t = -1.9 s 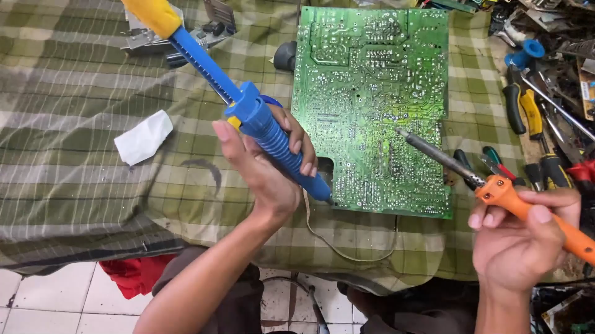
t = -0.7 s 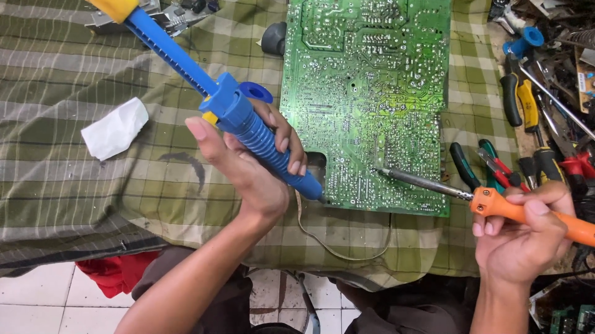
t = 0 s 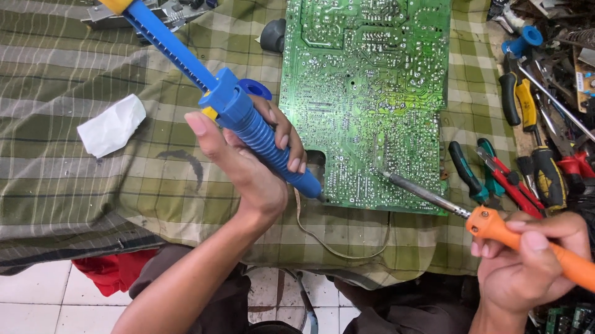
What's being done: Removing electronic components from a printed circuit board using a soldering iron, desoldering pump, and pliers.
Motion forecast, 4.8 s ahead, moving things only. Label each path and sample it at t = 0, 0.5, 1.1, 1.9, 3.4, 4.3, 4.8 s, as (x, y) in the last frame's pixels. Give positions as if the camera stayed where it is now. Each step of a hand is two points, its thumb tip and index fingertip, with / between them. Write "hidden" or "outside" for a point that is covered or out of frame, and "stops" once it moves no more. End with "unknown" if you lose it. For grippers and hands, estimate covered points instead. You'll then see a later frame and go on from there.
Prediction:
blue desoldering pump: (228, 98) (225, 99) (225, 97) (224, 97) (229, 106) (322, 65) (336, 65)
orange soldering iron: (485, 223) (465, 235) (478, 217) (482, 194) (487, 202) (490, 207) (490, 208)
left hand: (189, 126)/(274, 125) (190, 124)/(271, 123) (192, 121)/(272, 124) (192, 122)/(272, 126) (194, 135)/(276, 132) (297, 78)/(354, 87) (316, 85)/(364, 94)
right hand: (528, 236)/(517, 234) (500, 250)/(499, 252) (517, 224)/(513, 234) (518, 189)/(505, 198) (518, 198)/(520, 207) (523, 205)/(521, 221) (523, 206)/(518, 218)

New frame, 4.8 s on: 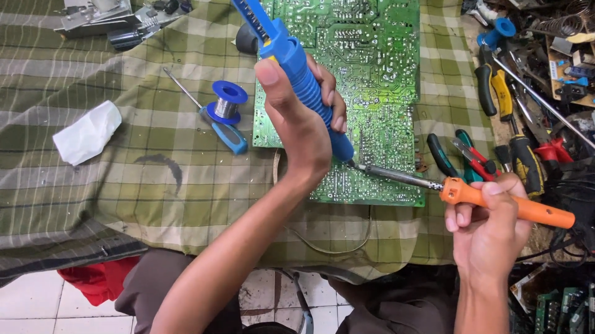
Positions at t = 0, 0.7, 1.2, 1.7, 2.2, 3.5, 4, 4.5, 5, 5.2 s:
blue desoldering pump: (284, 54) (280, 46) (319, 232) (273, 299) outside (323, 204) (238, 78) (222, 88) (214, 88) (208, 87)
orange soldering iron: (457, 191) (470, 200) (581, 207) (523, 270) (409, 328) outside (419, 250) (404, 247) (413, 242) (418, 231)
left hand: (261, 72)/(318, 82) (260, 66)/(318, 81) (301, 232)/(287, 226) (260, 288)/(262, 286) (310, 324)/outside (353, 268)/(295, 221) (209, 95)/(284, 104) (194, 112)/(266, 107) (191, 119)/(260, 112) (183, 115)/(259, 109)
right hand: (488, 188)/(484, 200) (509, 205)/(503, 211) outside/(588, 230) outside/(528, 308) outside outside (424, 274)/(429, 268) (410, 266)/(414, 269) (426, 266)/(418, 273) (436, 246)/(441, 248)

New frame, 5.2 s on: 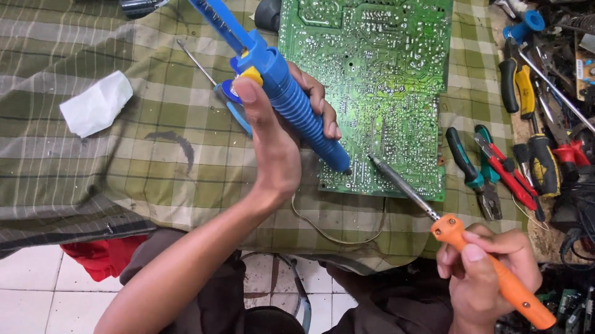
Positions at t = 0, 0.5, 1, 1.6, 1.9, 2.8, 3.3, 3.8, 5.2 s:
blue desoldering pump: (262, 63) (259, 63) (254, 65) (257, 67) (259, 52) (299, 36) (312, 42) (339, 15) (341, 266)
orange soldering iron: (449, 229) (461, 212) (460, 214) (463, 213) (464, 212) (466, 211) (468, 216) (521, 231) (494, 258)
left hand: (239, 93)/(307, 92) (232, 89)/(301, 90) (230, 93)/(299, 90) (233, 93)/(298, 92) (233, 76)/(301, 79) (275, 59)/(334, 64) (297, 64)/(343, 74) (352, 33)/(347, 57) (364, 253)/(355, 250)
right hand: (470, 246)/(473, 248) (489, 224)/(487, 226) (487, 227)/(490, 235) (490, 223)/(490, 231) (491, 223)/(492, 233) (492, 222)/(497, 232) (495, 227)/(498, 234) (551, 255)/(545, 251) (505, 331)/(487, 302)

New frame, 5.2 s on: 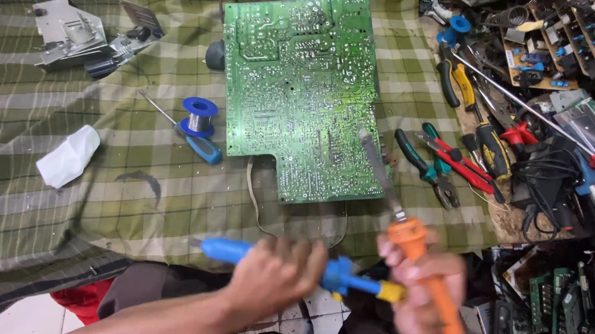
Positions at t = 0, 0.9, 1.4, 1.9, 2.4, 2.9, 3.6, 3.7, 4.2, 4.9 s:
blue desoldering pump: (297, 267) (300, 254) (141, 120) (153, 153) (149, 156) (153, 147) (173, 141) (167, 143) (98, 192) hidden
orange soldering iron: (407, 234) (456, 222) (463, 221) (330, 227) (341, 218) outside (535, 18) (534, 17) (528, 20) (528, 20)
left hand: (318, 252)/(309, 251) (309, 232)/(294, 250) (160, 125)/(189, 155) (98, 144)/(177, 156) (92, 148)/(171, 157) (97, 158)/(188, 155) (124, 147)/(204, 153) (116, 148)/(195, 151) (2, 187)/(92, 179) outside
right hand: (417, 295)/(409, 275) (427, 264)/(433, 251) (420, 255)/(439, 250) (287, 269)/(307, 267) (304, 266)/(319, 257) outside (553, 4)/(530, 19) (548, 11)/(546, 21) (313, 260)/(301, 199) outside

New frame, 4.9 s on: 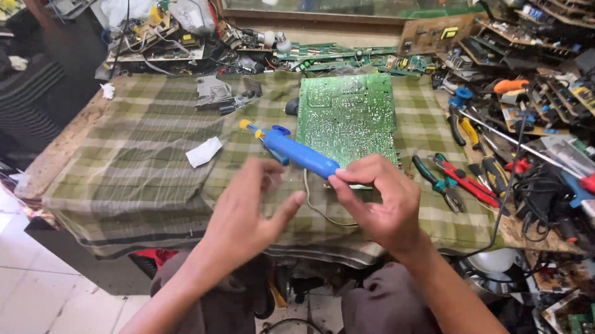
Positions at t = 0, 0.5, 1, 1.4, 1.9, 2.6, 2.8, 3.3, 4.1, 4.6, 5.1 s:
blue desoldering pump: (288, 148) (284, 148) (282, 148) (268, 153) (268, 149) (262, 151) (261, 152) (260, 154) (256, 159) stops
red utility knife: (467, 183) (467, 183) (454, 167) (391, 165) (372, 187) (377, 199) (381, 203) (383, 208) (371, 196) (368, 198) (372, 193)
left hand: (302, 197)/(281, 175) (316, 159)/(322, 149) (329, 178)/(310, 163) (318, 179)/(299, 164) (307, 175)/(296, 161) (306, 172)/(294, 161) (309, 172)/(295, 159) (313, 166)/(295, 161) (306, 176)/(290, 165) stops
right hand: (333, 181)/(341, 176) (429, 153)/(435, 134) (438, 164)/(444, 158) (356, 143)/(355, 139) (321, 166)/(323, 159) (323, 169)/(325, 160) (326, 170)/(328, 160) (327, 165)/(330, 160) (337, 158)/(321, 165) (329, 159)/(319, 163) (325, 156)/(325, 153)

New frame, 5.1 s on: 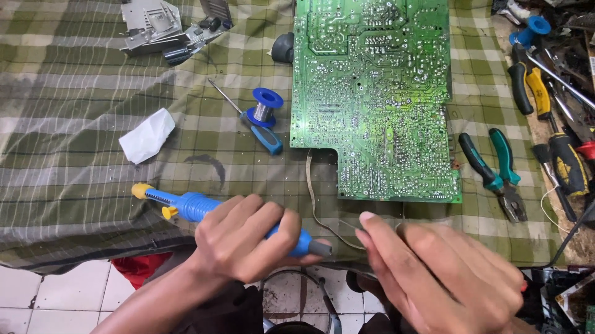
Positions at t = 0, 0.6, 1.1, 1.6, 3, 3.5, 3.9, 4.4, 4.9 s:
blue desoldering pump: (221, 215) (225, 213) (231, 211) (241, 217) (264, 232) (259, 241) (257, 238) stops
red utility knife: (437, 258) (431, 269) (445, 273) (453, 280) (440, 261) (447, 259) (427, 272) (438, 274) (434, 275)
left hand: (328, 253)/(288, 220) (324, 250)/(290, 218) (329, 245)/(297, 213) (345, 254)/(309, 221) (340, 258)/(310, 233) (336, 283)/(307, 245) (335, 280)/(306, 245) (336, 273)/(309, 240) (335, 267)/(308, 237)
right hand: (369, 231)/(366, 217) (361, 245)/(362, 234) (366, 228)/(369, 214) (382, 242)/(381, 224) (371, 240)/(371, 226) (384, 248)/(381, 220) (362, 264)/(361, 246) (367, 258)/(366, 242) (366, 260)/(364, 237)

